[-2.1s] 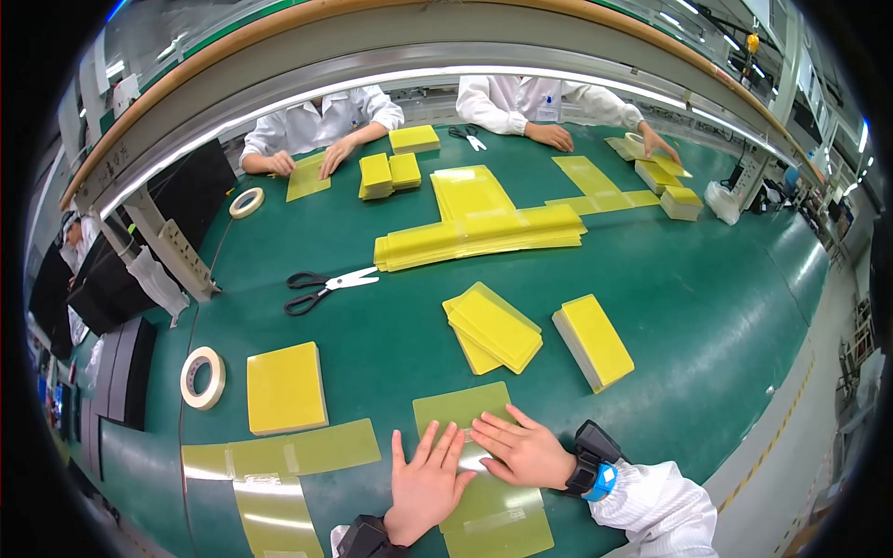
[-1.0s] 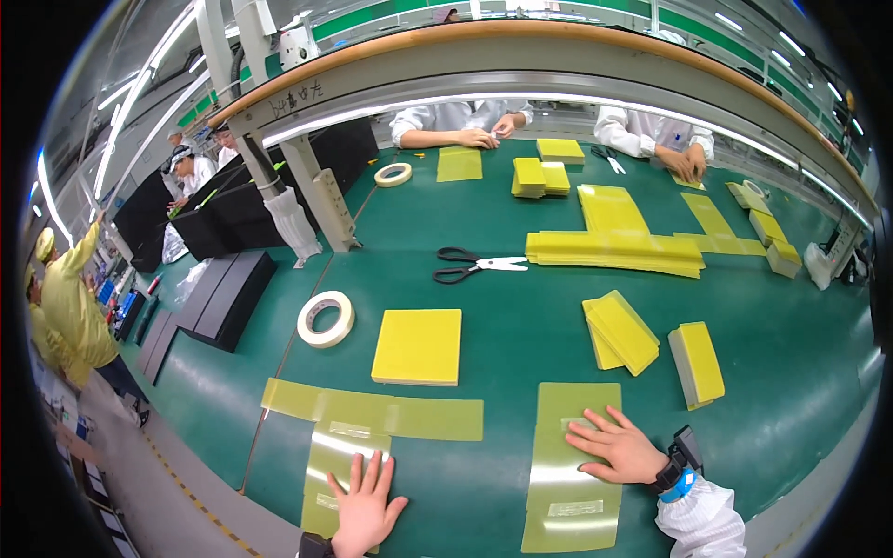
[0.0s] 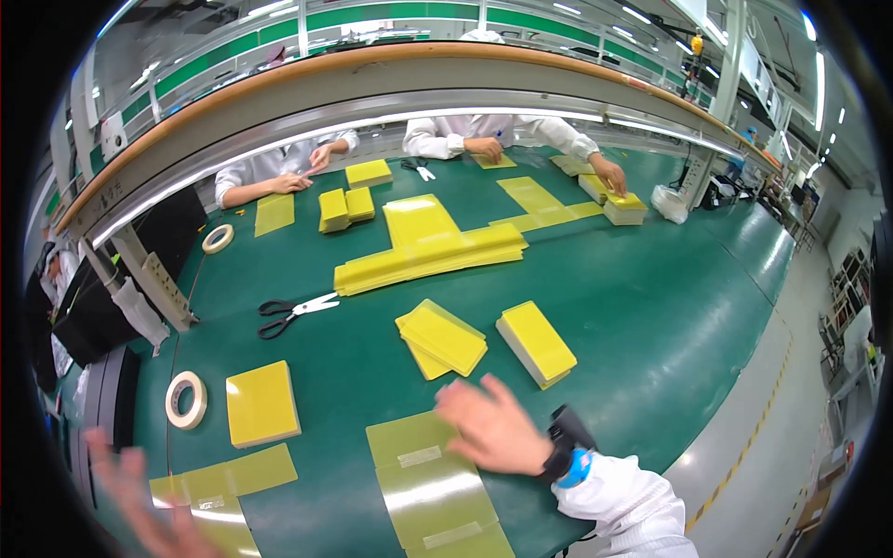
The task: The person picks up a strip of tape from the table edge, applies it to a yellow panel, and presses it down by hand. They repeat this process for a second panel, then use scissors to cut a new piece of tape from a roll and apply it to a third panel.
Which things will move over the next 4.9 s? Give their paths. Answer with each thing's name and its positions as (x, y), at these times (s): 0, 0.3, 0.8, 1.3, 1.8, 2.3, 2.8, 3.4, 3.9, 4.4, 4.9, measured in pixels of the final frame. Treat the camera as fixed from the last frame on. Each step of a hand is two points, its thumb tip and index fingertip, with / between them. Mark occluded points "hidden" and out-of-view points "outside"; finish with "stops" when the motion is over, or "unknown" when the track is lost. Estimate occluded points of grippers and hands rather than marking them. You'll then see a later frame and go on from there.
translucent yellow rectangular panel: (539, 339) (548, 340) (563, 325) (501, 418) (485, 420) (492, 414) stops
translucent yellow rectangular panel: hidden hidden hidden (547, 341) (547, 341) (547, 341) (547, 341) (547, 341) (547, 341) (554, 336) (396, 464)
right hand: (460, 446)/(450, 408) (560, 352)/(581, 334) (587, 336)/(590, 326) (529, 400)/(525, 385) (485, 463)/(472, 432) (484, 462)/(474, 428) unknown

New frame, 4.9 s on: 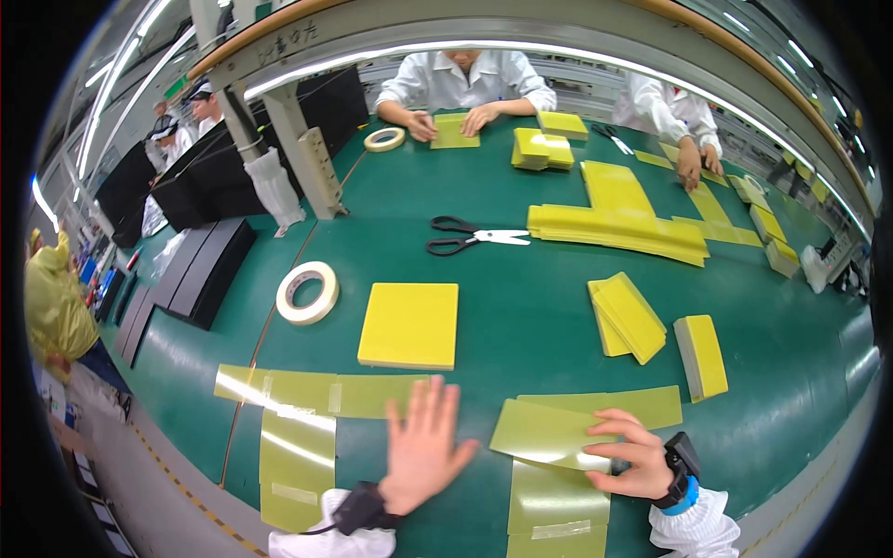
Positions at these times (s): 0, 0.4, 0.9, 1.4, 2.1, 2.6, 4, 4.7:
translucent yellow rectangular panel: (554, 435) (509, 444) (460, 415) stops
left hand: (471, 444)/(452, 390) (399, 440)/(388, 395) (475, 434)/(497, 403) (469, 444)/(494, 424) (462, 449)/(481, 425) (470, 455)/(489, 430) (464, 452)/(483, 430) (472, 456)/(490, 431)
right hand: (589, 475)/(586, 454) (546, 478)/(545, 459) (579, 452)/(583, 414) (611, 446)/(608, 426) (621, 437)/(613, 419) (623, 436)/(616, 420) unknown

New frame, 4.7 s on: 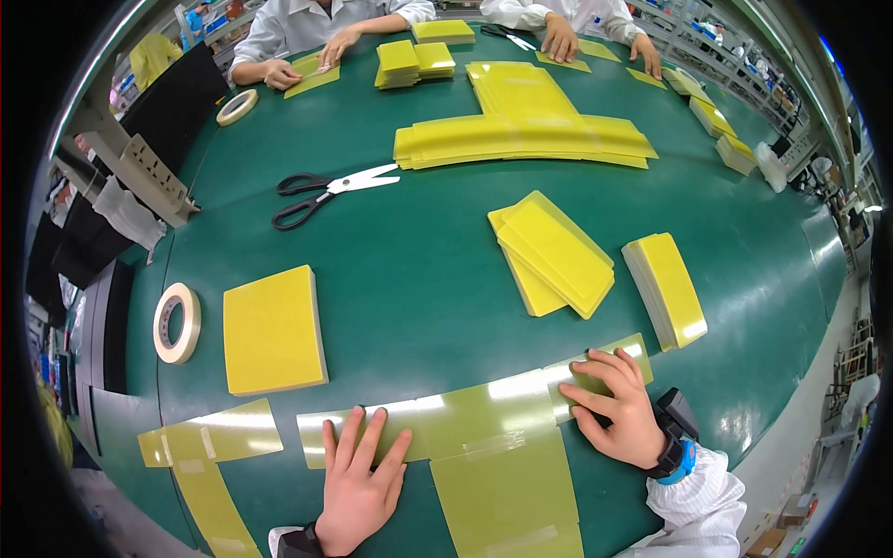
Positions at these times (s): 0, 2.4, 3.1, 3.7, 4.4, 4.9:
right hand: (580, 411)/(565, 394) (580, 410)/(567, 392) (577, 411)/(564, 390) (630, 377)/(633, 353) outside/(476, 554) outside

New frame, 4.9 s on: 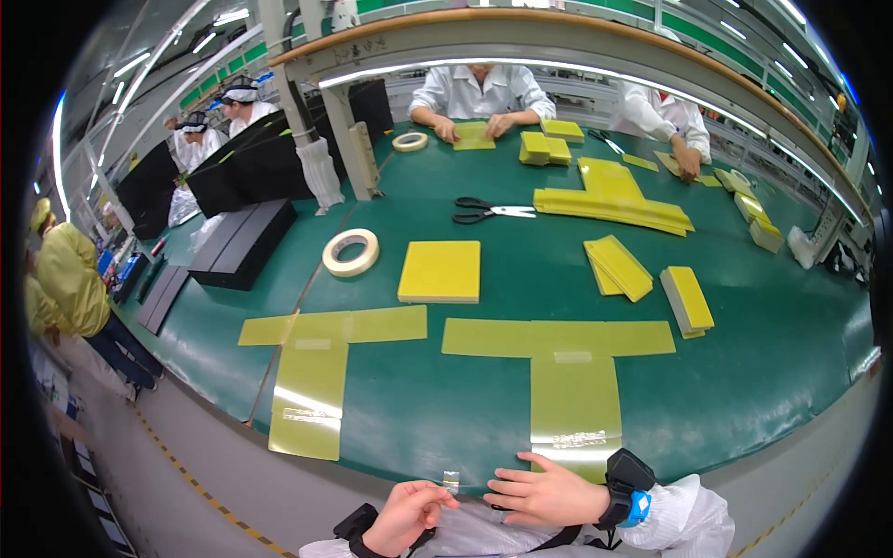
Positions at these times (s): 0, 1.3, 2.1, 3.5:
clear tape strip: (451, 483) (560, 356) (531, 337) (531, 340)
left hand: (438, 490)/(447, 497) (530, 383)/(539, 383) (515, 386)/(517, 368) unknown
right hand: (507, 523)/(487, 497) (571, 340)/(576, 336) (533, 329)/(537, 332) (530, 340)/(534, 341)

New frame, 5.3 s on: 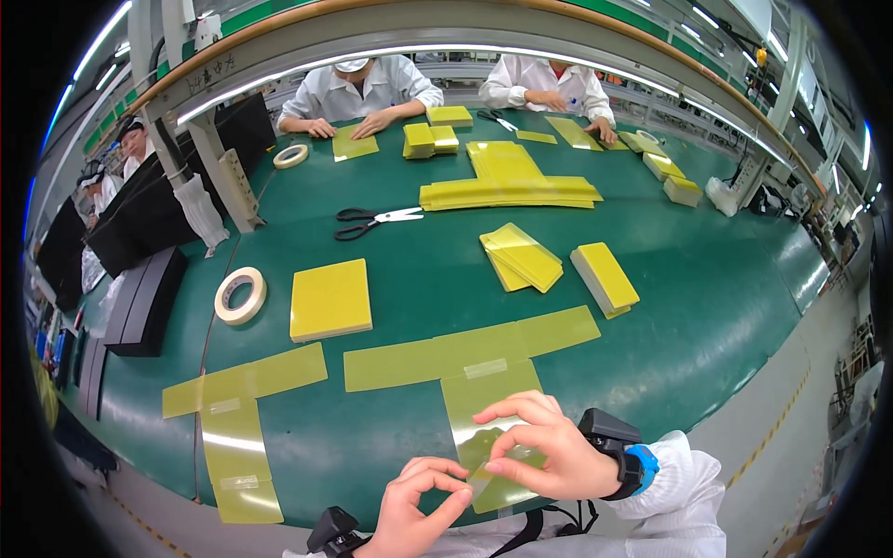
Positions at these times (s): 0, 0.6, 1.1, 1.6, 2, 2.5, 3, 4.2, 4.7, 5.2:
clear tape strip: (479, 480) (396, 532) (384, 528) (383, 524) (383, 524) (383, 524) (383, 524) hidden hidden hidden
clear tape strip: hidden (505, 516) (504, 520) (505, 520) (502, 519) (501, 515) (507, 514) (478, 344) (496, 360) (498, 366)
left hand: (467, 493)/(465, 491) (395, 538)/(400, 550) (379, 526)/(389, 543) (467, 547)/(468, 536) (479, 513)/(486, 493) (481, 512)/(486, 493) (484, 513)/(489, 494) (470, 371)/(459, 338) (490, 369)/(493, 363) (488, 376)/(499, 361)
right hand: (491, 469)/(496, 464) (551, 501)/(559, 495) (508, 535)/(534, 532) (513, 551)/(523, 534) (526, 535)/(522, 531) (508, 537)/(505, 533) (519, 532)/(520, 525) (546, 344)/(544, 335) (542, 371)/(537, 358) (540, 377)/(536, 364)

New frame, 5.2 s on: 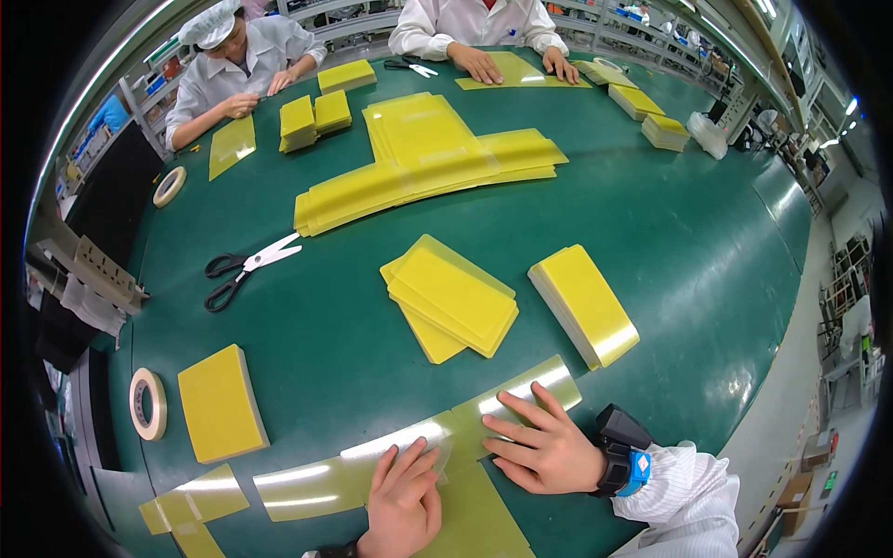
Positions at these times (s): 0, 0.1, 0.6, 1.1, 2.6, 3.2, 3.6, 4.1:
clear tape strip: (440, 462) (439, 463) (439, 461) (440, 461) (470, 489) (458, 486) (476, 533) (475, 432)
left hand: (427, 482)/(439, 461) (427, 482)/(438, 460) (427, 482)/(438, 459) (429, 483)/(440, 459) (453, 490)/(451, 483) (440, 490)/(438, 483) (465, 532)/(464, 524) (461, 489)/(459, 468)
right hand: (500, 463)/(493, 447) (499, 463)/(493, 448) (499, 462)/(491, 449) (498, 465)/(491, 449) (476, 482)/(473, 469) (470, 501)/(463, 470) (488, 539)/(488, 528) (476, 415)/(479, 408)

